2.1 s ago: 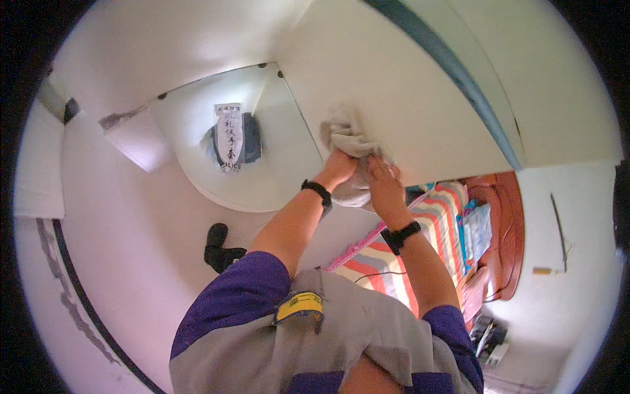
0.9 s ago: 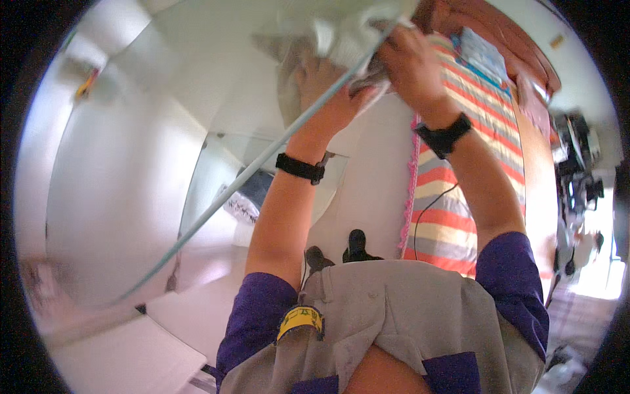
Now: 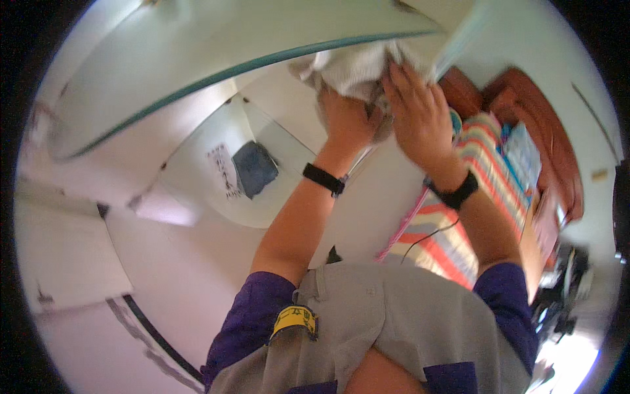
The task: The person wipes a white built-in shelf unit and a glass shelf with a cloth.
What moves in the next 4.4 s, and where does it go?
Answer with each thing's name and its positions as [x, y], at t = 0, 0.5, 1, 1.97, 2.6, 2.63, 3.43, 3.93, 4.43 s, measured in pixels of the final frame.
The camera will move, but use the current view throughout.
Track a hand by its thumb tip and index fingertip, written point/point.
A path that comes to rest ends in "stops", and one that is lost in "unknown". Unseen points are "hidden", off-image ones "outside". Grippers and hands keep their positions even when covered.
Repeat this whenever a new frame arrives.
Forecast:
off-white cleaning cloth: [354, 74] [357, 156] [322, 131] [319, 126] [322, 141] [317, 139] [296, 125] [319, 184] [303, 192]
left hand: [378, 99]/[365, 75] [360, 143]/[360, 138] [362, 145]/[341, 130] [349, 153]/[325, 132] [333, 159]/[330, 151] [329, 155]/[326, 148] [304, 141]/[302, 137] [306, 198]/[307, 190] [297, 215]/[293, 200]
right hand: [397, 108]/[388, 78] [362, 150]/[351, 134] [323, 124]/[311, 103] [310, 107]/[304, 98] [331, 133]/[327, 130] [322, 127]/[318, 123] [298, 116]/[286, 109] [341, 171]/[340, 166] [308, 202]/[314, 185]

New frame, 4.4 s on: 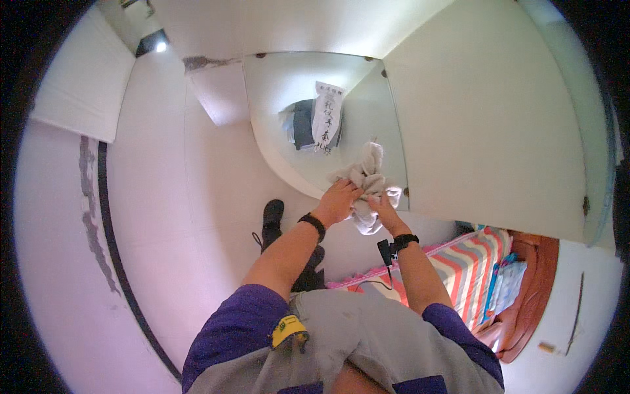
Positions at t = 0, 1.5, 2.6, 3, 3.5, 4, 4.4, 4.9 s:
off-white cleaning cloth: [369, 187] [318, 145] [341, 168] [334, 99] [367, 84] [326, 103] [276, 83] [344, 114]
white glove packet with Chinese lettering: [327, 117] [267, 89] [263, 86] [265, 85] [265, 82] [249, 87] [216, 86] [224, 97]
left hand: [352, 204]/[359, 189] [264, 113]/[257, 110] [257, 107]/[251, 104] [264, 105]/[262, 103] [262, 106]/[262, 102] [246, 113]/[248, 103] [216, 114]/[216, 106] [215, 126]/[215, 121]
right hand: [365, 199]/[375, 186] [320, 160]/[336, 148] [349, 182]/[359, 169] [323, 119]/[349, 103] [358, 96]/[362, 81] [339, 109]/[340, 94] [266, 103]/[270, 85] [340, 111]/[354, 106]

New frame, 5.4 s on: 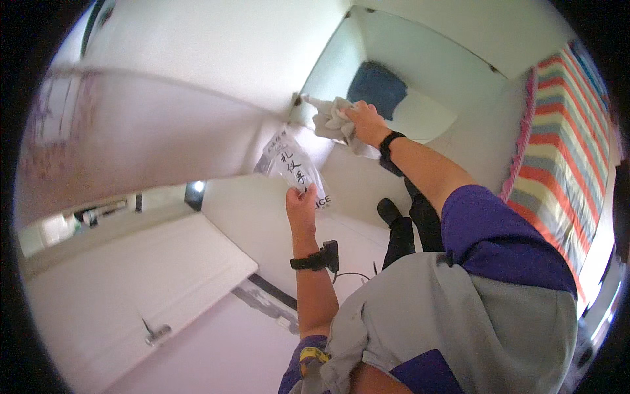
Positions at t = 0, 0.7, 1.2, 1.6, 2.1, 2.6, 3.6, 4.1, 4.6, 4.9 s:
off-white cleaning cloth: [337, 122] [437, 123] [403, 152] [375, 147] [317, 178] [312, 159] [477, 206] [461, 128] [420, 160] [437, 114]
white glove packet with Chinese lettering: [293, 167] [315, 160] [309, 157] [318, 153] [323, 150] [323, 153] [369, 123] stops
left hand: [314, 185]/[308, 192] [319, 178]/[312, 184] [291, 174]/[286, 177] [290, 181]/[287, 175] [291, 184]/[286, 176] [290, 184]/[285, 174] [333, 140]/[308, 124] [448, 111]/[444, 90] [388, 171]/[387, 152] [414, 124]/[410, 106]
right hand: [355, 128]/[343, 114] [450, 136]/[458, 127] [405, 159]/[396, 151] [383, 155]/[377, 143] [331, 180]/[324, 169] [317, 161]/[308, 152] [483, 209]/[486, 203] [439, 134]/[444, 104] [409, 186]/[404, 165] [437, 133]/[437, 115]

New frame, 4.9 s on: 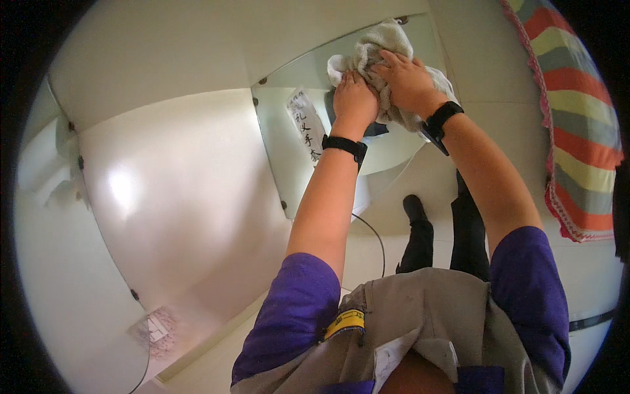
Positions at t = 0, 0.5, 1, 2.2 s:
off-white cleaning cloth: [384, 69] [390, 87] [396, 71] [336, 264]
left hand: [371, 92]/[362, 79] [378, 114]/[362, 93] [378, 93]/[365, 78] [309, 273]/[303, 269]
right hand: [392, 87]/[380, 71] [405, 104]/[388, 82] [410, 86]/[394, 67] [357, 254]/[356, 242]

